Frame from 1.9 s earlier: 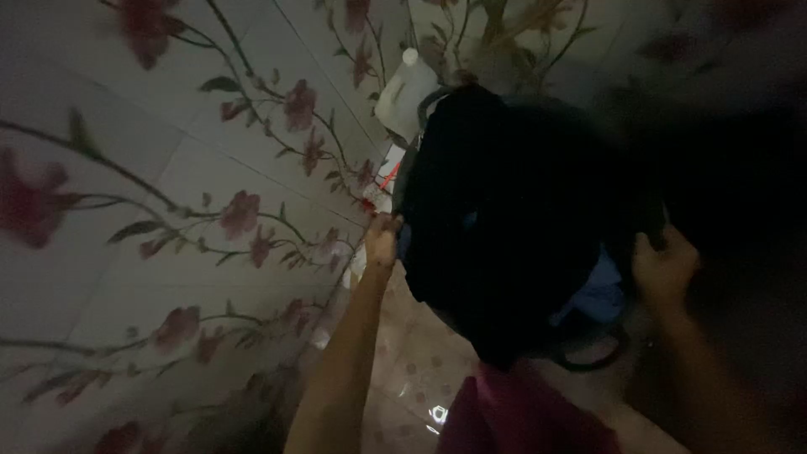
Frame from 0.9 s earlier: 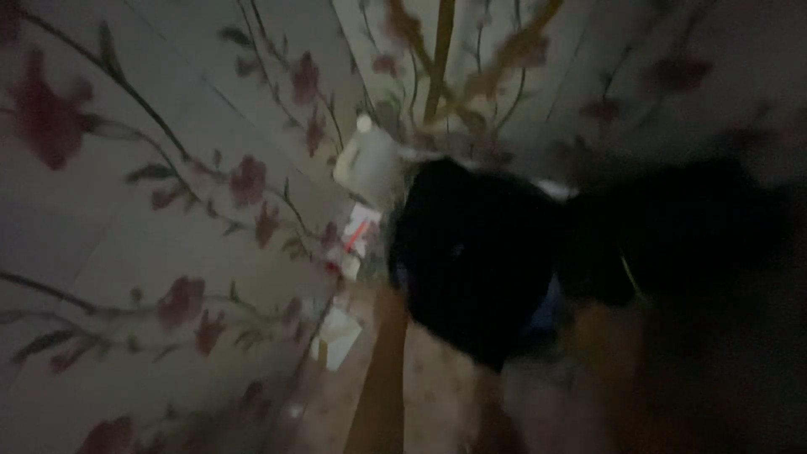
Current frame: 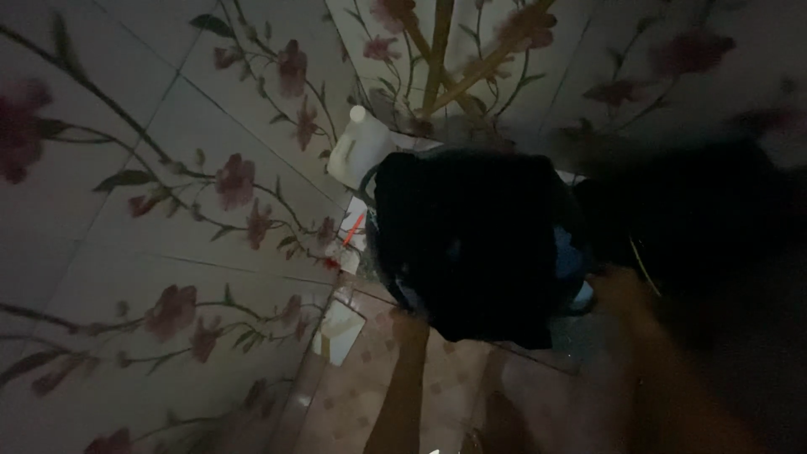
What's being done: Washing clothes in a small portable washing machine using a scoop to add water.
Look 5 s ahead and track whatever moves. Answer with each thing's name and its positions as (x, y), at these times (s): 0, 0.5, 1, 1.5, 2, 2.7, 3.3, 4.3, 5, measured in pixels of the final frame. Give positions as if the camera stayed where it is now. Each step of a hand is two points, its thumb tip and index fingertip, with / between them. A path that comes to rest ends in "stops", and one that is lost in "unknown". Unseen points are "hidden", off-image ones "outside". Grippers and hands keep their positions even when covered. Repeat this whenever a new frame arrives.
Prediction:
dark basin of clothes: (474, 247) (473, 267) (473, 267) (473, 267) (473, 267) (473, 267) (473, 267) (473, 267) hidden
left hand: (420, 308)/(404, 303) (548, 285)/(540, 272) unknown
right hand: (588, 272)/(600, 268) (748, 320)/(743, 303) unknown

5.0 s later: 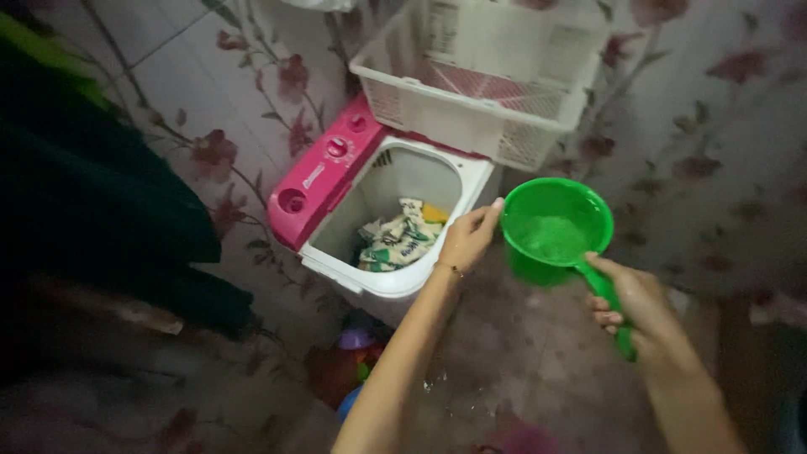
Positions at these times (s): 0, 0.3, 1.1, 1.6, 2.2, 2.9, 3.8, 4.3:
green plastic water scoop: (556, 230) (496, 207) (446, 173) (422, 158) (425, 167) (392, 193) (387, 163) (392, 171)
small pink washer selector knob: (358, 124) (358, 124) (358, 124) (358, 124) (358, 124) (358, 124) (381, 104) (366, 113)
left hand: (500, 209)/(498, 213) (458, 209)/(449, 208) (384, 212)/(384, 206) (382, 204)/(384, 197) (392, 171)/(394, 176) (364, 195)/(361, 183) (361, 159)/(343, 130) (365, 169)/(361, 153)
right hand: (595, 260)/(592, 284) (534, 233)/(536, 239) (461, 204)/(476, 195) (432, 210)/(443, 200) (429, 206)/(442, 195) (397, 114)/(405, 122) (387, 114)/(396, 115) (394, 125)/(405, 111)

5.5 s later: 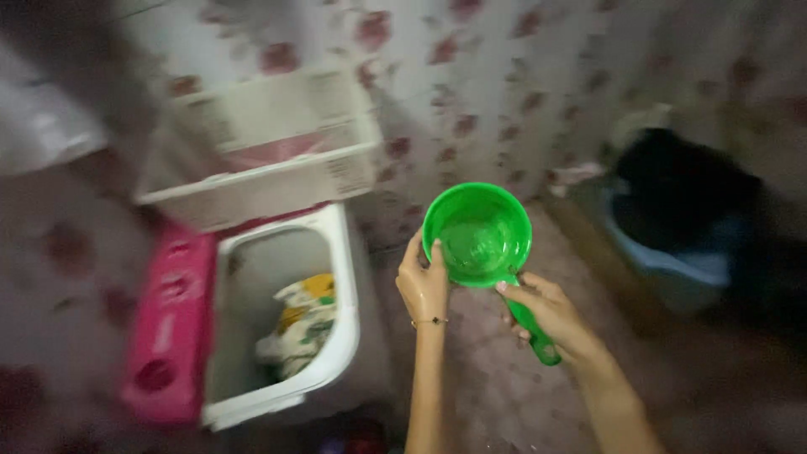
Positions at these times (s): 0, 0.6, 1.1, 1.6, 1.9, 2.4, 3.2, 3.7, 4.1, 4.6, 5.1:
green plastic water scoop: (477, 236) outside outside outside outside outside outside (553, 260) (385, 264) (261, 246) (203, 237)
left hand: (435, 243)/(424, 229) outside outside outside outside outside (802, 242)/(794, 239) (496, 245)/(490, 230) (336, 270)/(327, 257) (223, 282)/(218, 270) (181, 285)/(163, 272)
right hand: (502, 284)/(502, 292) outside outside outside outside outside outside (601, 270)/(621, 306) (424, 256)/(444, 273) (290, 251)/(303, 250) (241, 264)/(242, 243)

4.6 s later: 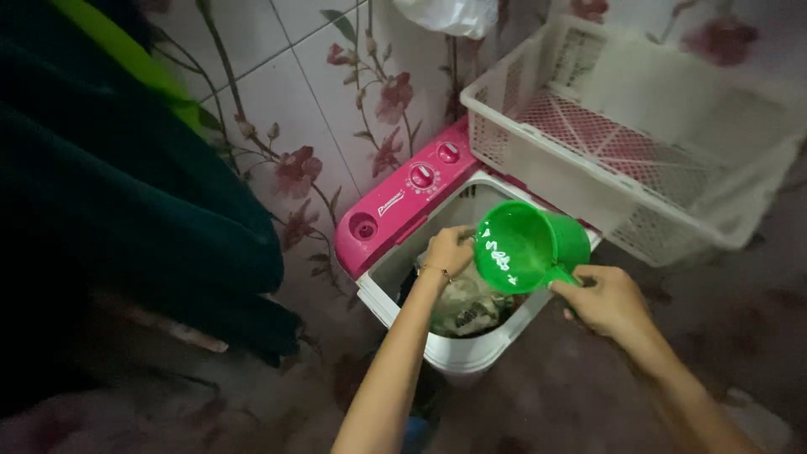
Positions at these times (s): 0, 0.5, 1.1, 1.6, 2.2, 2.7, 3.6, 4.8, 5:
green plastic water scoop: (530, 247) (491, 191) (553, 209) outside hidden hidden hidden outside (722, 349)
left hand: (470, 240)/(474, 226) (437, 205)/(437, 185) (496, 202)/(492, 192) outside unknown
right hand: (555, 284)/(563, 291) (500, 245)/(516, 228) (568, 279)/(583, 254) outside unknown

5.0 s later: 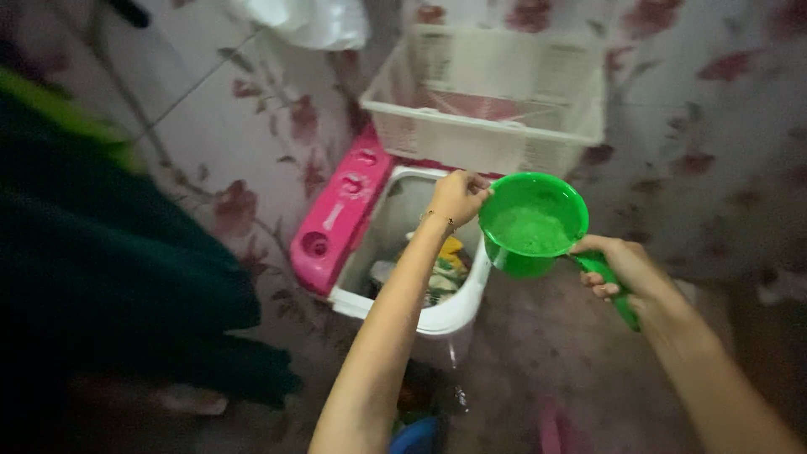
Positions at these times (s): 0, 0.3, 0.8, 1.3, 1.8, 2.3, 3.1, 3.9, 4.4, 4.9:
green plastic water scoop: (532, 223) (456, 186) (428, 160) (435, 130) (515, 192) outside hidden outside hidden outside
left hand: (488, 192)/(482, 186) (413, 181)/(411, 174) (390, 182)/(382, 177) (390, 161)/(386, 157) (474, 174)/(469, 170) (795, 283)/(786, 271) unknown
right hand: (579, 246)/(580, 255) (490, 199)/(493, 209) (448, 191)/(462, 175) (464, 186)/(469, 166) (557, 224)/(574, 203) outside unknown

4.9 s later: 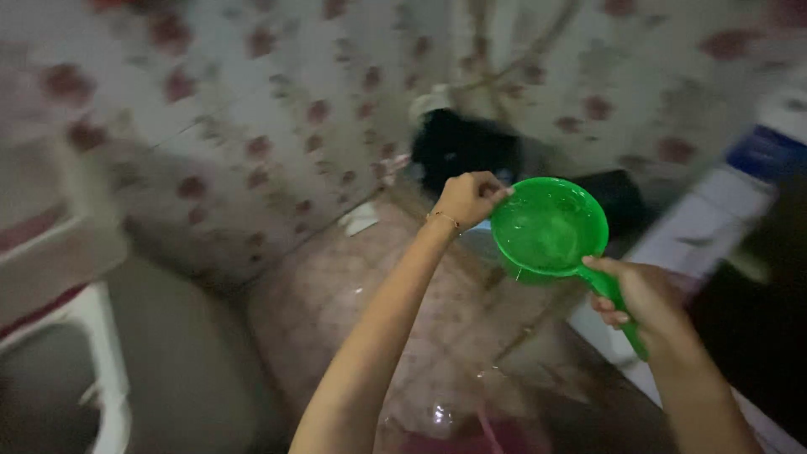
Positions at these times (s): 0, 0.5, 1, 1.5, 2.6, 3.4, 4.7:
green plastic water scoop: (549, 230) (266, 261) (5, 380) outside (51, 324) (471, 188) (656, 328)
left hand: (510, 192)/(501, 188) (206, 249)/(202, 253) outside outside outside (425, 165)/(419, 161) (623, 303)/(624, 301)
right hand: (586, 260)/(596, 279) (312, 264)/(327, 271) (74, 357)/(84, 360) outside (127, 328)/(145, 325) (505, 241)/(514, 247) (653, 368)/(668, 380)

